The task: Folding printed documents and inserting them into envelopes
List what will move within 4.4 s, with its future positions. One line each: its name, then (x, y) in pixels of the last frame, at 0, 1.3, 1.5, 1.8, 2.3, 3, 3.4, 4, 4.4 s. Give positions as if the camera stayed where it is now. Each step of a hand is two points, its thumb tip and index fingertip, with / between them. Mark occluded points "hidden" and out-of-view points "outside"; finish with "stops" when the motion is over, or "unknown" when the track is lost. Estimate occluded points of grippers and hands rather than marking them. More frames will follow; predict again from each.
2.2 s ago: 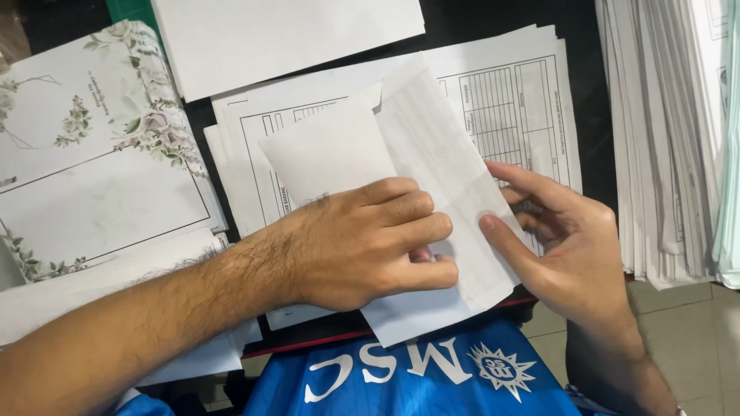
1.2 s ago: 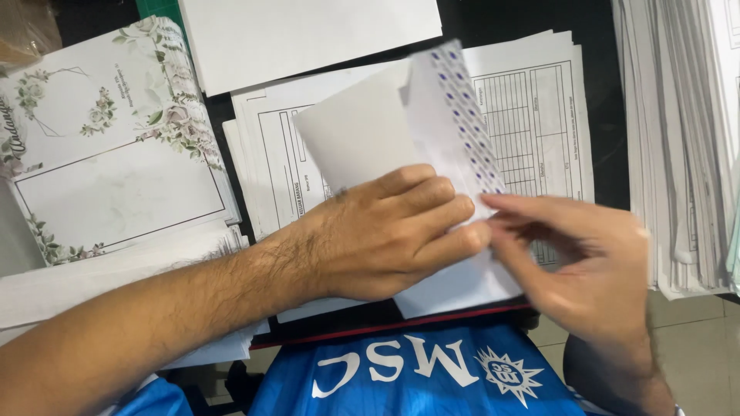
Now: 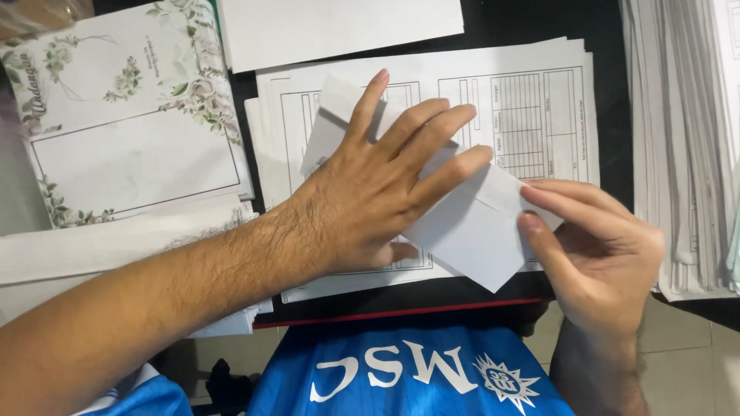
white envelope: (425, 191) (107, 304) (101, 299) (102, 292) (124, 283) (119, 274) (136, 287) stops
left hand: (418, 257)/(481, 154) (81, 375)/outside (69, 364)/outside (121, 370)/outside (102, 270)/(38, 223) (78, 263)/(47, 208) (83, 262)/(60, 208) (166, 368)/(146, 308) (422, 320)/(400, 259)
right hand: (523, 217)/(529, 191) (186, 370)/(102, 315) (180, 368)/(97, 310) (174, 356)/(101, 295) (105, 397)/(125, 262) (134, 374)/(101, 277) (225, 359)/(184, 291) (225, 349)/(187, 314) (442, 264)/(454, 226)

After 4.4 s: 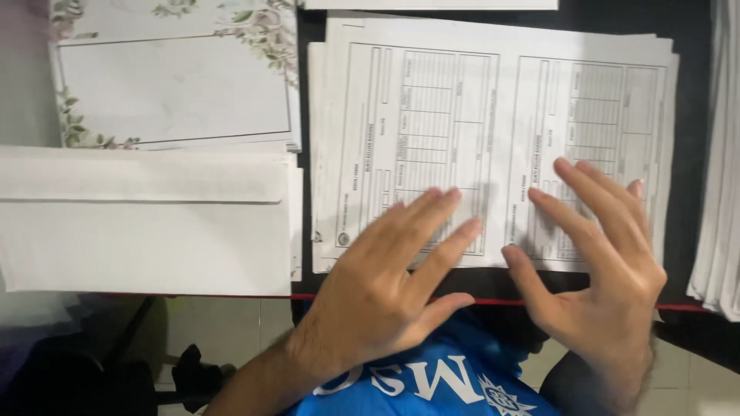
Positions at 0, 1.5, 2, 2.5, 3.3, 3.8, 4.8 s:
printed form sheet with tables: (499, 150) (480, 162) (595, 186) (579, 173) (467, 186) (499, 183) (525, 199)
left hand: (472, 304)/(475, 225) (493, 248)/(518, 231) (443, 199)/(298, 138) (454, 174)/(377, 88) (459, 155)/(418, 100) (486, 193)/(430, 114) (505, 193)/(463, 102)
right hand: (508, 243)/(534, 199) (606, 273)/(618, 220) unknown

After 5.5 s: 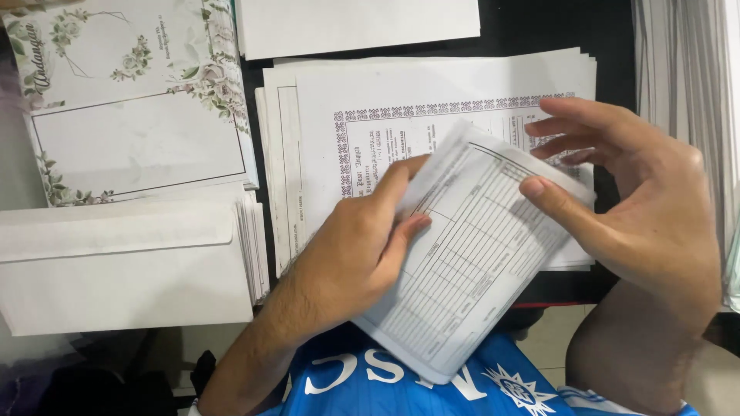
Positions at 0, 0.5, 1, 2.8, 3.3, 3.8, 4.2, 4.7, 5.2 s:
printed form sheet with tables: (465, 252) (468, 251) (471, 238) (515, 176) (509, 180) (499, 208) (473, 220) (477, 207) (474, 208)
left hand: (426, 222)/(435, 168) (435, 209)/(456, 139) (426, 201)/(459, 141) (413, 163)/(402, 123) (407, 166)/(403, 135) (392, 178)/(395, 146) (362, 190)/(365, 163) (370, 178)/(369, 151) (369, 181)/(367, 152)
right hand: (524, 191)/(542, 104) (498, 153)/(501, 140) (498, 152)/(510, 141) unknown

